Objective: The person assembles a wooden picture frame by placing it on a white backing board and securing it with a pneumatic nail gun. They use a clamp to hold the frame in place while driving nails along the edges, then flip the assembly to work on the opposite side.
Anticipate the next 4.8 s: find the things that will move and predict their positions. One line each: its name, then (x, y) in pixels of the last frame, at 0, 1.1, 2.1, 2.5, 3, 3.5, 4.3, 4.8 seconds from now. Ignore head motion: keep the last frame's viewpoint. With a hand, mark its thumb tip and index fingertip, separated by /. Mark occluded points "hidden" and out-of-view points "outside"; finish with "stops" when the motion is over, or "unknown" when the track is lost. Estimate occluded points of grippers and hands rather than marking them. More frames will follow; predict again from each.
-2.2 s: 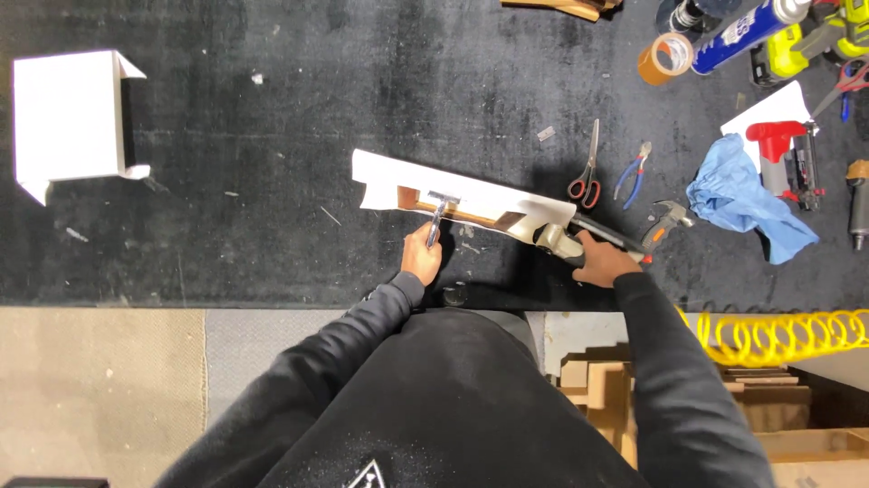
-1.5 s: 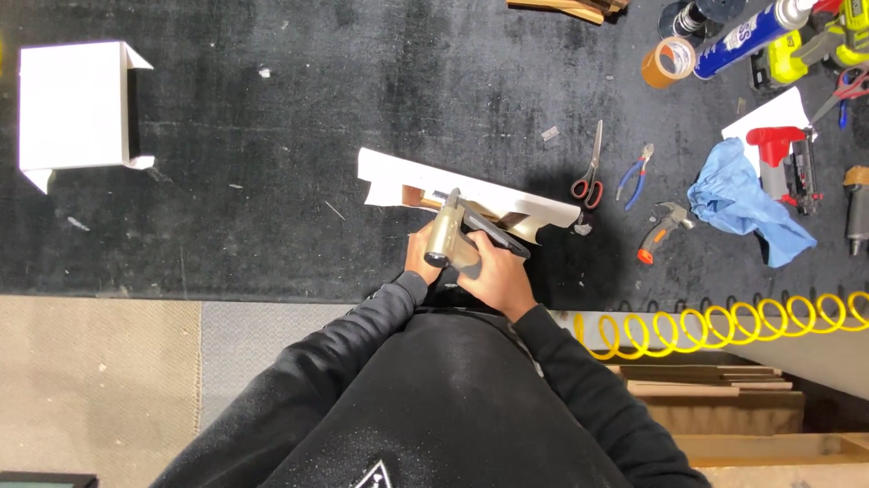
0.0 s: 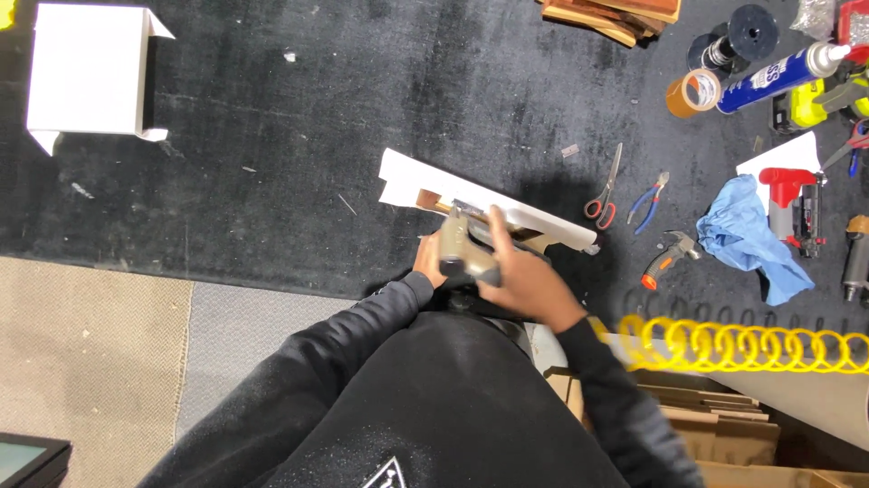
wooden frame with white canvas: (486, 206) (485, 208) (482, 209) (486, 209) (487, 211) (430, 181) (435, 169) (436, 162)
metal canvas pliers: hidden (428, 219) hidden hidden (428, 222) (377, 206) (458, 209) (458, 210)
beige pneumatic staple gun: (475, 247) (502, 245) (438, 235) (445, 236) (549, 267) (507, 247) (517, 235) (512, 236)
yellow coiled air hose: (740, 347) (737, 339) (692, 350) (693, 355) (777, 369) (753, 333) (764, 306) (751, 296)
left hand: (460, 250)/(462, 237) (422, 248)/(423, 245) (433, 246)/(426, 204) (436, 242)/(435, 221) (420, 252)/(422, 249) (384, 240)/(389, 227) (447, 236)/(451, 233) (449, 230)/(452, 227)
right hand: (483, 292)/(488, 213) (507, 275)/(519, 201) (415, 270)/(439, 239) (428, 271)/(450, 222) (538, 298)/(563, 221) (498, 274)/(505, 196) (514, 266)/(513, 188) (511, 261)/(515, 188)

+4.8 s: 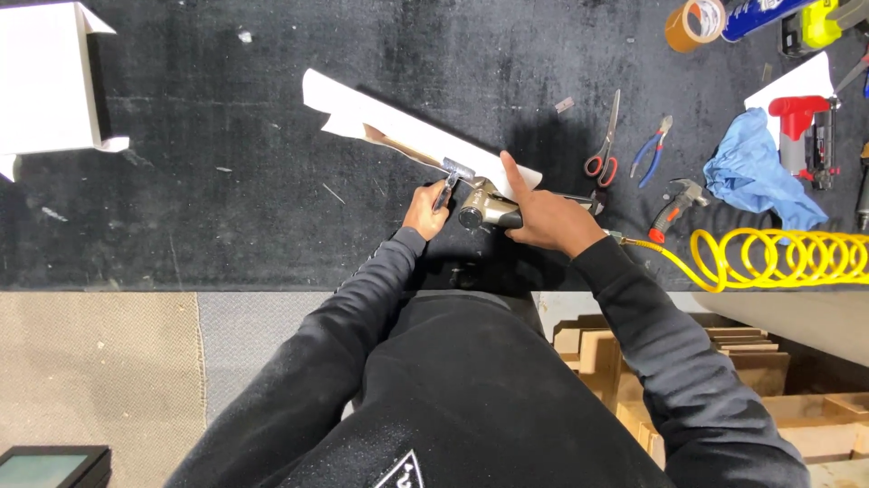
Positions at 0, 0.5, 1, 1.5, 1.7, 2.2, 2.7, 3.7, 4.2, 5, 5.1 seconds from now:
wooden frame with white canvas: (418, 136) (425, 128) (423, 125) (427, 131) (426, 128) (419, 133) (415, 140) (407, 137) (420, 124) (447, 141) (441, 184)
metal canvas pliers: (449, 183) (451, 176) (451, 159) (449, 161) (449, 162) (447, 165) (441, 188) (443, 188) (363, 193) (356, 179) (340, 214)
beige pneumatic staple gun: (508, 210) (494, 242) (497, 231) (483, 228) (479, 223) (505, 245) (546, 264) (598, 232) stops
yellow coiled air hose: (774, 260) (743, 339) (751, 328) (755, 341) (750, 333) (755, 336) (751, 368) (766, 332) stops
left hand: (442, 206)/(445, 202) (441, 206)/(443, 206) (450, 203)/(450, 203) (461, 197)/(459, 172) (458, 197)/(453, 164) (452, 207)/(453, 204) (434, 217)/(436, 215) (434, 224)/(435, 216) (386, 222)/(381, 222) (390, 190)/(374, 189) (389, 192)/(373, 194)
right hand: (509, 237)/(506, 157) (484, 259)/(493, 218) (465, 246)/(489, 207) (451, 237)/(473, 198) (449, 235)/(470, 199) (467, 250)/(486, 211) (509, 274)/(533, 241) (482, 180)/(486, 162) (455, 143)/(459, 113) (478, 182)/(496, 146) (484, 187)/(496, 159)

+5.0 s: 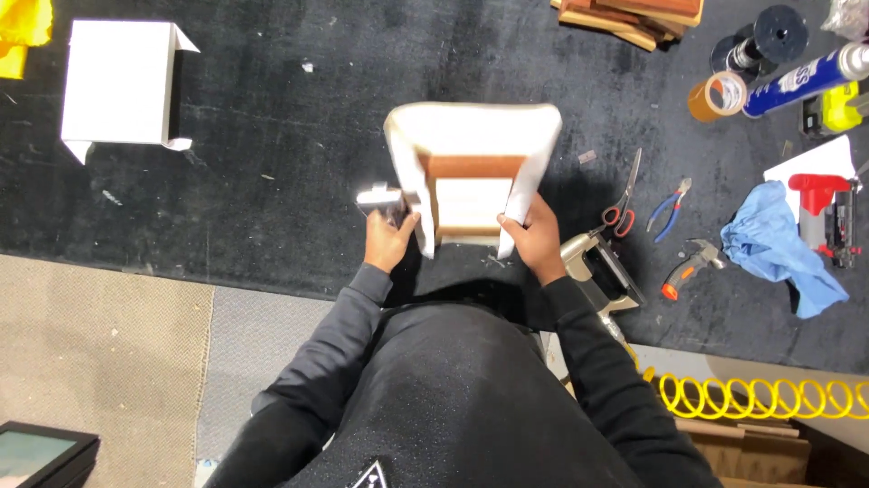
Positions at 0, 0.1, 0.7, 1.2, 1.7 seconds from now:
wooden frame with white canvas: (472, 179) (462, 217) (476, 186) (476, 178) (464, 202)
metal canvas pliers: (384, 203) (366, 232) (386, 210) (428, 207) (430, 221)
right hand: (497, 220)/(517, 189) (502, 224)/(516, 200) (501, 227)/(516, 211) (518, 163)/(529, 123) (500, 188)/(502, 163)

